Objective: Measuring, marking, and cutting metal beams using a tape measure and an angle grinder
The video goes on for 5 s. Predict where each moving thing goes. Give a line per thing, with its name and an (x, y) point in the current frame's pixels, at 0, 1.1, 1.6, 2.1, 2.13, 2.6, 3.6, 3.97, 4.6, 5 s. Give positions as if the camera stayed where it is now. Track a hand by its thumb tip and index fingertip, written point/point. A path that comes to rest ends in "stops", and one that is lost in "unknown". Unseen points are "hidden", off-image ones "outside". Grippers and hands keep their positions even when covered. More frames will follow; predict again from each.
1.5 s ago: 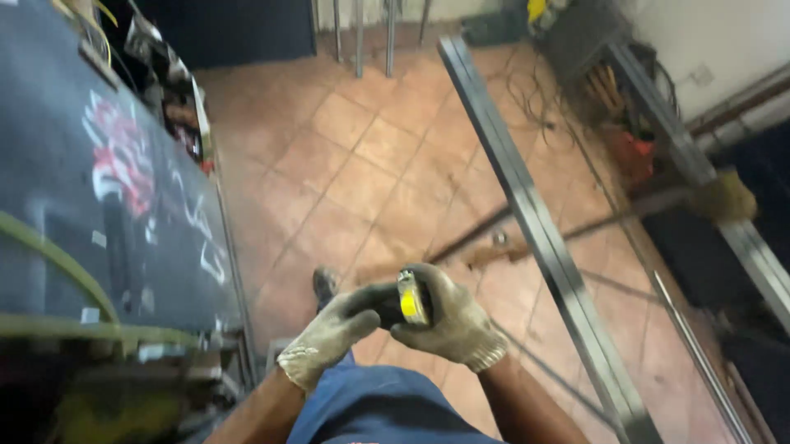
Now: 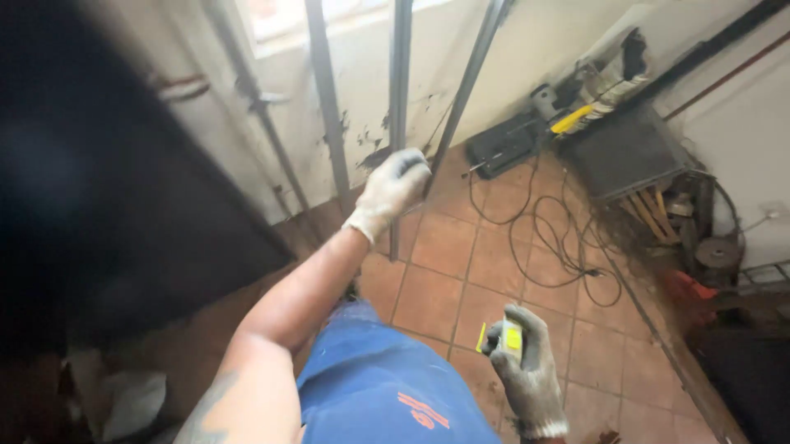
yellow tape measure: (510, 338) (464, 438) outside outside outside outside hidden hidden outside outside
long rectangular steel tube: (399, 105) (565, 310) outside outside outside outside outside outside outside outside
left hand: (428, 175)/(422, 174) (490, 309)/(489, 301) outside outside outside outside outside outside outside unknown
right hand: (498, 350)/(512, 315) (453, 414)/(459, 424) outside outside outside outside outside outside outside unknown

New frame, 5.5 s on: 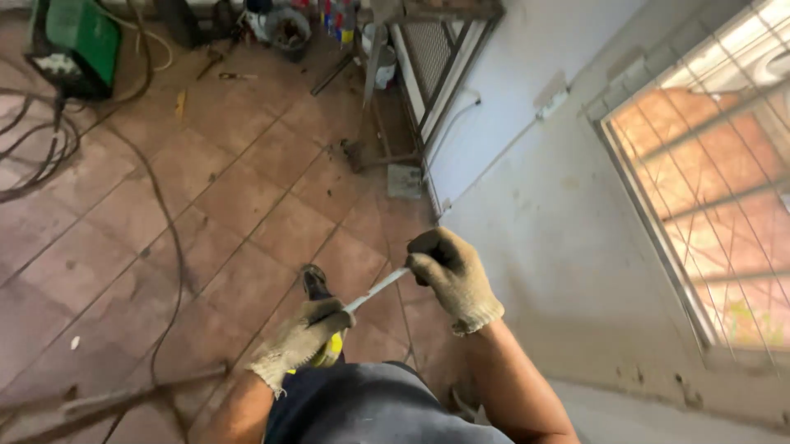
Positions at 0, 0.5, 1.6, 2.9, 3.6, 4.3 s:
yellow tape measure: (327, 349) (334, 80) outside (288, 237) outside outside
triangular metal square: hidden outside outside (218, 224) outside outside
red-capped scriber: hidden outside outside (248, 203) outside hidden
left hand: (352, 316)/(339, 330) (344, 45)/(349, 65) outside (240, 231)/(233, 249) outside outside
right hand: (414, 258)/(412, 252) (413, 34)/(420, 34) outside (256, 223)/(248, 221) outside outside

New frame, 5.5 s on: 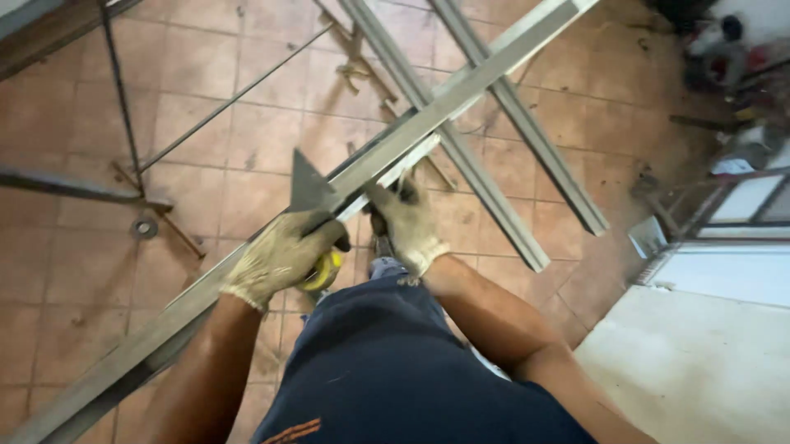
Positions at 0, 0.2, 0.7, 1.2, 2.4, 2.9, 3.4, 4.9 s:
yellow tape measure: (321, 269) (322, 266) (418, 170) (423, 162) (244, 311) (205, 351) stops
triangular metal square: (310, 187) (310, 187) (310, 187) (310, 187) (310, 187) (314, 195) (290, 205) (269, 219)
red-capped scriber: hidden (523, 105) (507, 115) (501, 123) hidden (360, 196) (331, 223) (320, 228)
left hand: (343, 225)/(343, 234) (357, 233)/(352, 237) (442, 136)/(433, 154) (445, 127)/(432, 144) (246, 257)/(240, 287) (196, 297)/(196, 313) (195, 309)/(205, 313) (200, 305)/(202, 310)
right hand: (374, 180)/(375, 200) (503, 91)/(492, 108) (506, 123)/(494, 128) (506, 135)/(494, 113) (439, 202)/(428, 204) (341, 209)/(342, 218) (303, 232)/(306, 246) (294, 239)/(292, 249)

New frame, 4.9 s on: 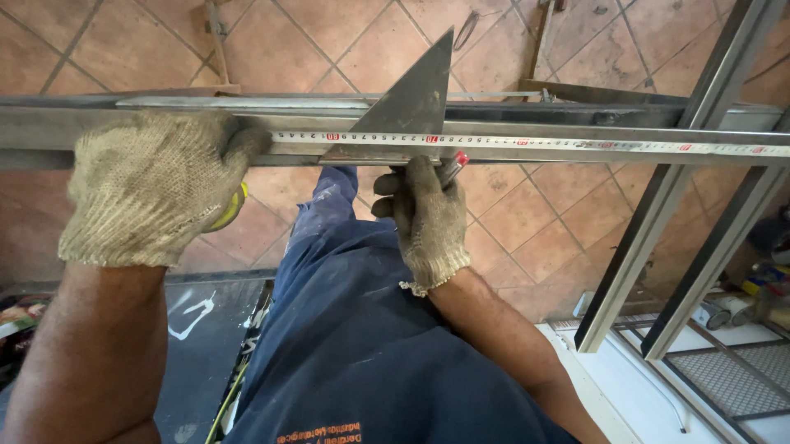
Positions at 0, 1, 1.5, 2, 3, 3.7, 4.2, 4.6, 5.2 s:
yellow tape measure: (226, 207) (193, 258) (409, 269) (447, 271) hidden hidden hidden hidden hidden
triangular metal square: (410, 111) (401, 111) (401, 111) (401, 111) (412, 102) (410, 84) (412, 80) (411, 82) (410, 89)
red-capped scriber: (451, 169) (528, 202) (717, 260) (752, 275) (529, 212) (488, 171) (478, 184) (486, 178) (518, 212)
left hand: (244, 144)/(240, 145) (262, 171)/(251, 171) (460, 252)/(449, 237) (511, 267)/(482, 242) (441, 179)/(396, 119) (417, 149)/(402, 122) (427, 160)/(410, 136) (433, 168)/(414, 147) (445, 184)/(423, 161)
right hand: (413, 156)/(396, 159) (473, 225)/(472, 181) (698, 222)/(671, 223) (654, 233)/(635, 249) (514, 206)/(517, 180) (478, 170)/(487, 152) (467, 191)/(473, 198) (466, 166)/(464, 169) (508, 206)/(509, 181)

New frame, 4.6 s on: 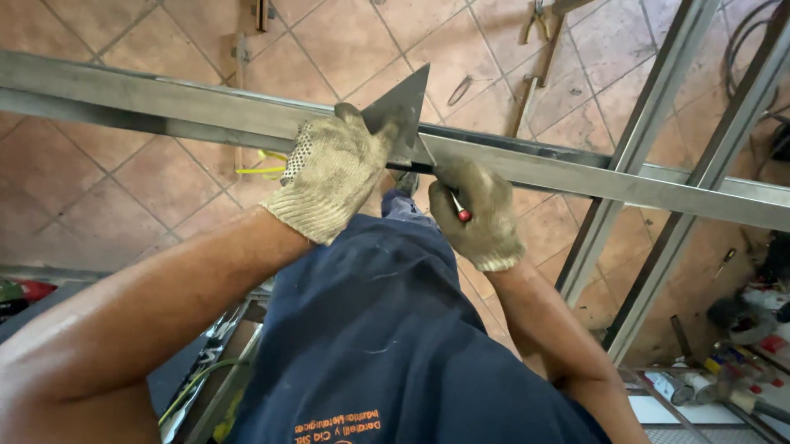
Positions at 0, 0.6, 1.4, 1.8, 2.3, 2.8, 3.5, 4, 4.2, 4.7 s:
long rectangular steel tube: (327, 128) (327, 128) (327, 128) (327, 128) (327, 128) (327, 128) (327, 128) (327, 128) (327, 128) (347, 136)
triangular metal square: (400, 111) (397, 114) (512, 433) outside outside outside outside outside outside (390, 343)
red-capped scriber: (449, 190) (472, 219) outside outside outside outside outside outside outside (502, 181)
left hand: (409, 179)/(396, 162) (416, 190)/(401, 171) outside/(497, 431) outside outside/(622, 441) outside outside outside outside (393, 388)/(376, 340)
right hand: (434, 178)/(432, 180) (465, 214)/(466, 192) outside outside outside outside outside outside outside (473, 206)/(486, 177)

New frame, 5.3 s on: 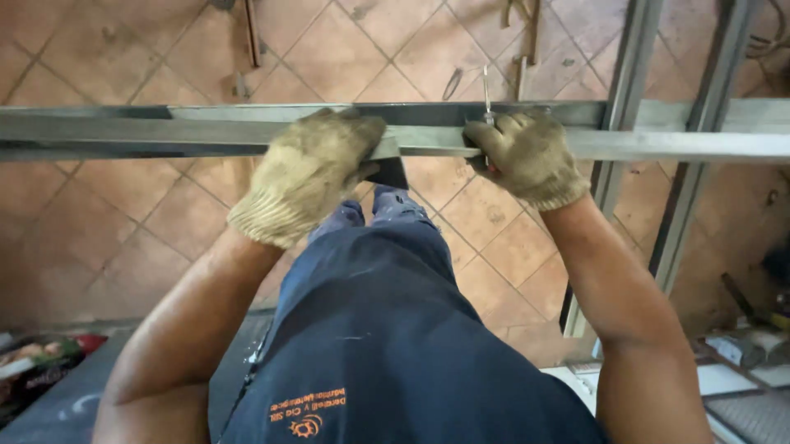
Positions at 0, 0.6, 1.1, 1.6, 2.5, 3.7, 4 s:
long rectangular steel tube: (346, 138) (358, 132) (368, 127) (374, 119) (358, 116) (357, 118) (357, 127)
triangular metal square: (386, 163) (398, 158) (400, 161) (403, 153) (399, 153) stops
red-capped scriber: (488, 113) (487, 121) (485, 120) (487, 117) (469, 169) (467, 167) (514, 116)
left hand: (373, 163)/(373, 130) (397, 166)/(403, 129) (397, 169)/(407, 130) (390, 159)/(404, 127) (410, 126)/(405, 124) (402, 121)/(409, 119) (404, 129)/(405, 124)
right hand: (472, 160)/(471, 133) (469, 165)/(471, 139) (474, 153)/(471, 138) (473, 127)/(474, 127) (461, 168)/(463, 149) (460, 168)/(461, 169) (485, 148)/(491, 124)

